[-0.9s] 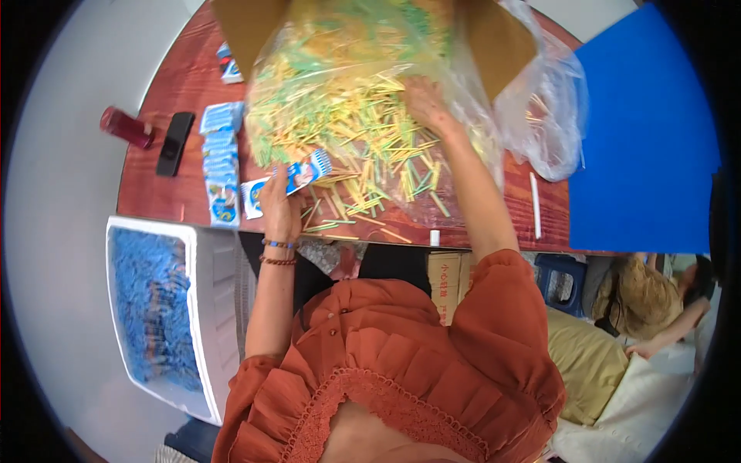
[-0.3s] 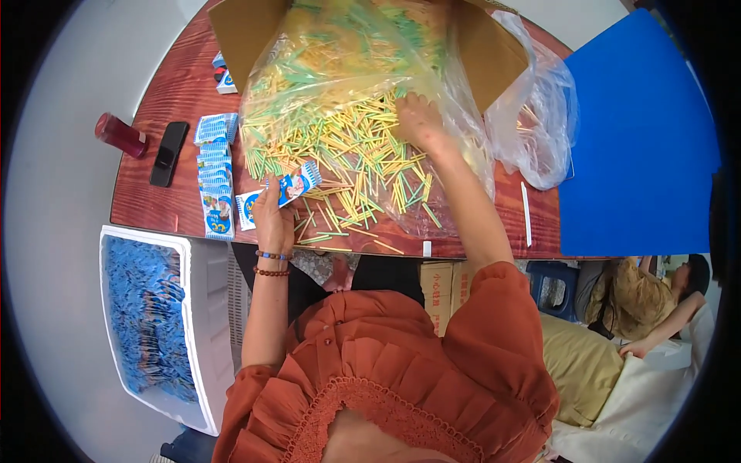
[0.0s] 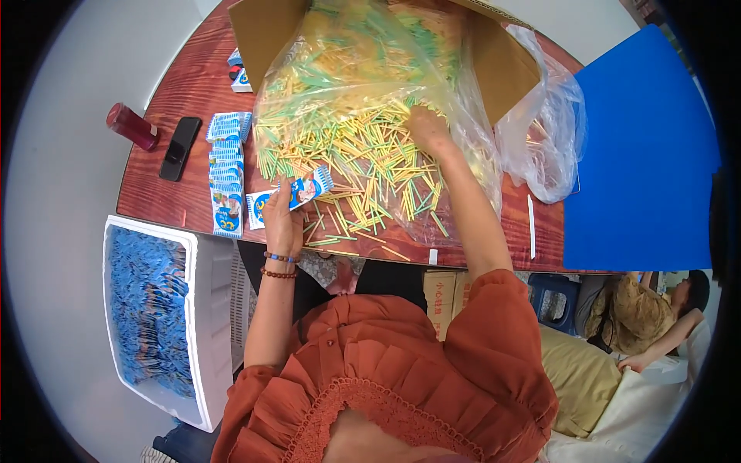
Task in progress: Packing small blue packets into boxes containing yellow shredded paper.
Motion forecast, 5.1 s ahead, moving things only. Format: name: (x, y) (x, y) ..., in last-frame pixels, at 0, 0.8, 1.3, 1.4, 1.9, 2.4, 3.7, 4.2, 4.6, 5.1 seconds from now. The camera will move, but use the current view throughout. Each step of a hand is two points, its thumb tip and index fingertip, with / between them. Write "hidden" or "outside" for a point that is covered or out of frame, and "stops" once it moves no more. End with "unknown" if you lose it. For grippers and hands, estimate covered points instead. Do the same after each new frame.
blue and white candy packet: (303, 189) (350, 119) (335, 125) (330, 124) (313, 155) (316, 151) (305, 135) (294, 140) (292, 135) (268, 136)
bunch of yellow candy sticks: hidden (371, 157) (372, 141) (359, 143) (373, 129) hidden hidden hidden hidden hidden
left hand: (284, 180)/(298, 180) (327, 108)/(342, 111) (311, 128)/(337, 130) (307, 134)/(331, 137) (283, 149)/(302, 145) (287, 146)/(307, 140) (284, 134)/(301, 121) (270, 140)/(286, 129) (272, 138)/(289, 124) (246, 159)/(252, 145)
right hand: (409, 127)/(416, 117) (370, 159)/(361, 159) (369, 131)/(361, 131) (351, 143)/(343, 142) (362, 121)/(344, 119) (342, 120)/(323, 109) (309, 93)/(307, 76) (289, 102)/(279, 81) (303, 103)/(303, 83) (278, 132)/(274, 128)

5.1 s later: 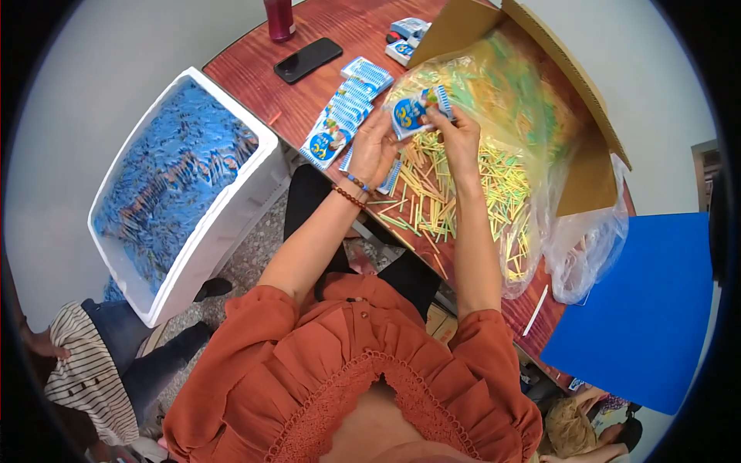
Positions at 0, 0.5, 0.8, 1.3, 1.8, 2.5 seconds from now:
blue and white candy packet: (419, 111) (334, 136) (324, 144) (326, 153) stops
left hand: (385, 114)/(394, 107) (337, 168)/(308, 128) (339, 168)/(328, 136) (359, 229)/(395, 193) (420, 286)/(476, 280) (440, 280)/(483, 270)
right hand: (428, 115)/(423, 109) (339, 139)/(344, 131) (374, 110)/(381, 107) (362, 120)/(364, 119) (472, 142)/(467, 141) (481, 148)/(471, 146)

